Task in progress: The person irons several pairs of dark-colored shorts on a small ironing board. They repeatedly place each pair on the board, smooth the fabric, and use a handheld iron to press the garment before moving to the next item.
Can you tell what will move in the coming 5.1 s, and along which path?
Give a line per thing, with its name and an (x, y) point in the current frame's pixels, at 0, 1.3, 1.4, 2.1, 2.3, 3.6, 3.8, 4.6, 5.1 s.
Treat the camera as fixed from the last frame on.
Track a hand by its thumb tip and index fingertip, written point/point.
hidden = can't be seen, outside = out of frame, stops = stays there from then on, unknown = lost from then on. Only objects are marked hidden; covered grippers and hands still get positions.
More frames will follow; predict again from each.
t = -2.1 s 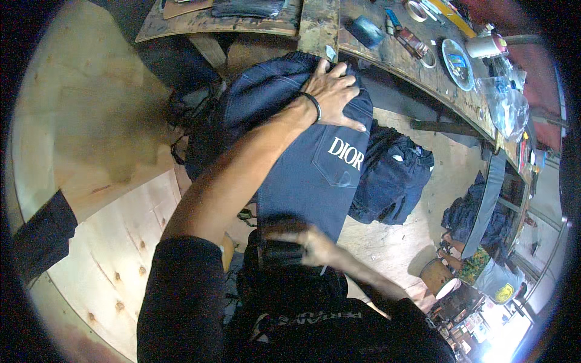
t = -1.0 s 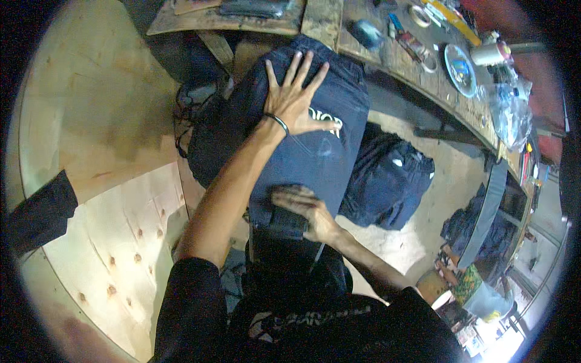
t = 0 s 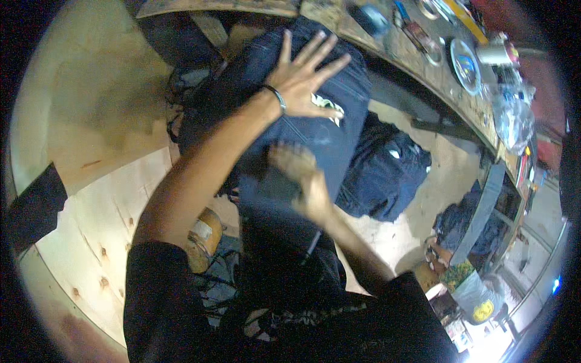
dark handheld pressing block: (281, 177) (191, 179) (235, 194) (342, 86) (342, 87) (300, 129) (280, 216) (291, 221) (359, 113)
dark denim shorts with large Dior print: (290, 127) (304, 164) (306, 167) (292, 133) (292, 129) (304, 140) (303, 132) (294, 133) (290, 122)
left hand: (338, 116)/(351, 55) (234, 179)/(228, 168) (253, 185)/(246, 162) (314, 111)/(287, 106) (299, 103)/(284, 94) (325, 91)/(286, 45) (324, 91)/(283, 44) (313, 81)/(277, 36) (310, 68)/(291, 26)
right hand: (290, 224)/(270, 194) (201, 198)/(187, 164) (237, 206)/(233, 173) (335, 105)/(360, 75) (333, 104)/(358, 75) (287, 221)/(266, 198) (289, 210)/(269, 186) (297, 221)/(277, 194) (336, 123)/(378, 118)

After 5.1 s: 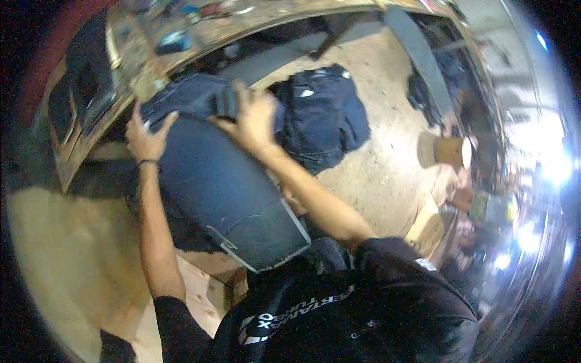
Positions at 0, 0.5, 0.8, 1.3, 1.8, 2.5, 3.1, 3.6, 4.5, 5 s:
dark handheld pressing block: (227, 103) (298, 208) (281, 190) (405, 186) (348, 193) (325, 188) (284, 179) (277, 160) (281, 188) (275, 172)
dark denim shorts with large Dior print: (213, 154) (254, 209) (268, 215) (347, 177) (324, 118) stops
dark denim Dior shorts with white label: (171, 216) (171, 216) (171, 216) (171, 216) (183, 209) (277, 266) (262, 225) (242, 195) (235, 201) (242, 191)
left hand: (173, 114)/(140, 103) (230, 245)/(216, 233) (236, 247)/(235, 238) (337, 177)/(337, 149) (194, 218)/(185, 216) (308, 288)/(298, 283) (230, 197)/(210, 189) (238, 161)/(204, 143) (252, 209)/(231, 191) (233, 177)/(213, 156)
right hand: (221, 126)/(241, 90) (282, 212)/(298, 185) (265, 208)/(278, 177) (398, 175)/(409, 170) (335, 195)/(347, 183) (323, 266)/(301, 260) (277, 192)/(286, 163) (259, 175)/(269, 149) (264, 205)/(277, 173) (255, 182)/(269, 156)

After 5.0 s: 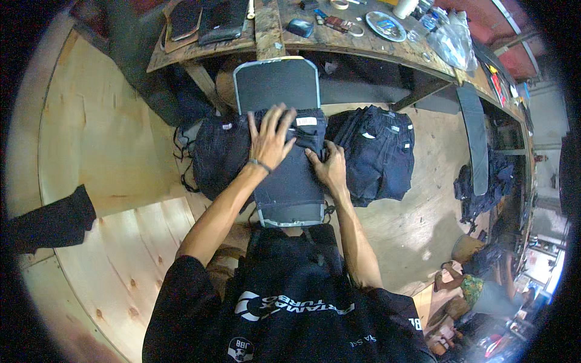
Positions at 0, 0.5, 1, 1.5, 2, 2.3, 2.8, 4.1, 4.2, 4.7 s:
dark handheld pressing block: (324, 154) (282, 204) (282, 193) (294, 197) (283, 219) (301, 132) (242, 173) (311, 170) (311, 179) (295, 191)
dark denim Dior shorts with white label: (289, 159) (281, 150) (279, 141) (283, 144) (275, 151) (274, 158) (290, 169) (292, 121) (290, 120) (283, 124)
left hand: (291, 140)/(290, 111) (295, 138)/(279, 92) (293, 137)/(278, 91) (290, 134)/(274, 89) (296, 131)/(275, 89) (268, 169)/(250, 160) (254, 179)/(243, 168) (305, 127)/(270, 83) (305, 126)/(271, 83) (307, 121)/(284, 79)
right hand: (306, 152)/(326, 142) (286, 215)/(266, 190) (288, 220)/(269, 206) (300, 206)/(278, 184) (286, 217)/(269, 196) (309, 140)/(302, 113) (255, 175)/(240, 144) (309, 186)/(296, 161) (309, 192)/(295, 167) (294, 207)/(281, 183)

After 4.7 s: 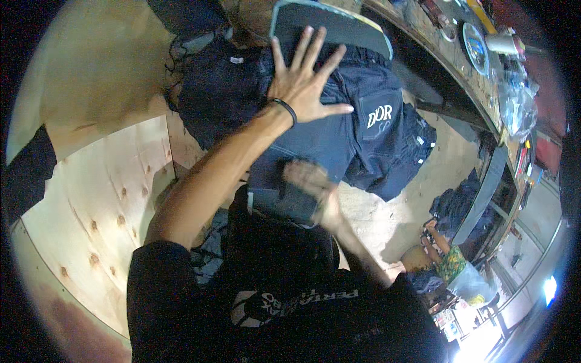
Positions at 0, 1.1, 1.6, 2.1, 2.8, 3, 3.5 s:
dark handheld pressing block: (300, 195) (311, 156) (342, 122) (341, 134) (399, 167) (344, 198) (333, 200)
dark denim Dior shorts with white label: (327, 123) (325, 117) (308, 128) (302, 133) (312, 141) stops
left hand: (349, 111)/(347, 45) (355, 113)/(359, 44) (272, 122)/(251, 104) (269, 129)/(255, 116) (266, 126)/(258, 108) (256, 141)/(259, 129) (257, 151)/(251, 136)
right hand: (292, 212)/(286, 179) (301, 189)/(287, 156) (343, 136)/(361, 106) (335, 141)/(352, 116) (380, 167)/(409, 153) (336, 189)/(351, 175) (324, 196)/(331, 179)

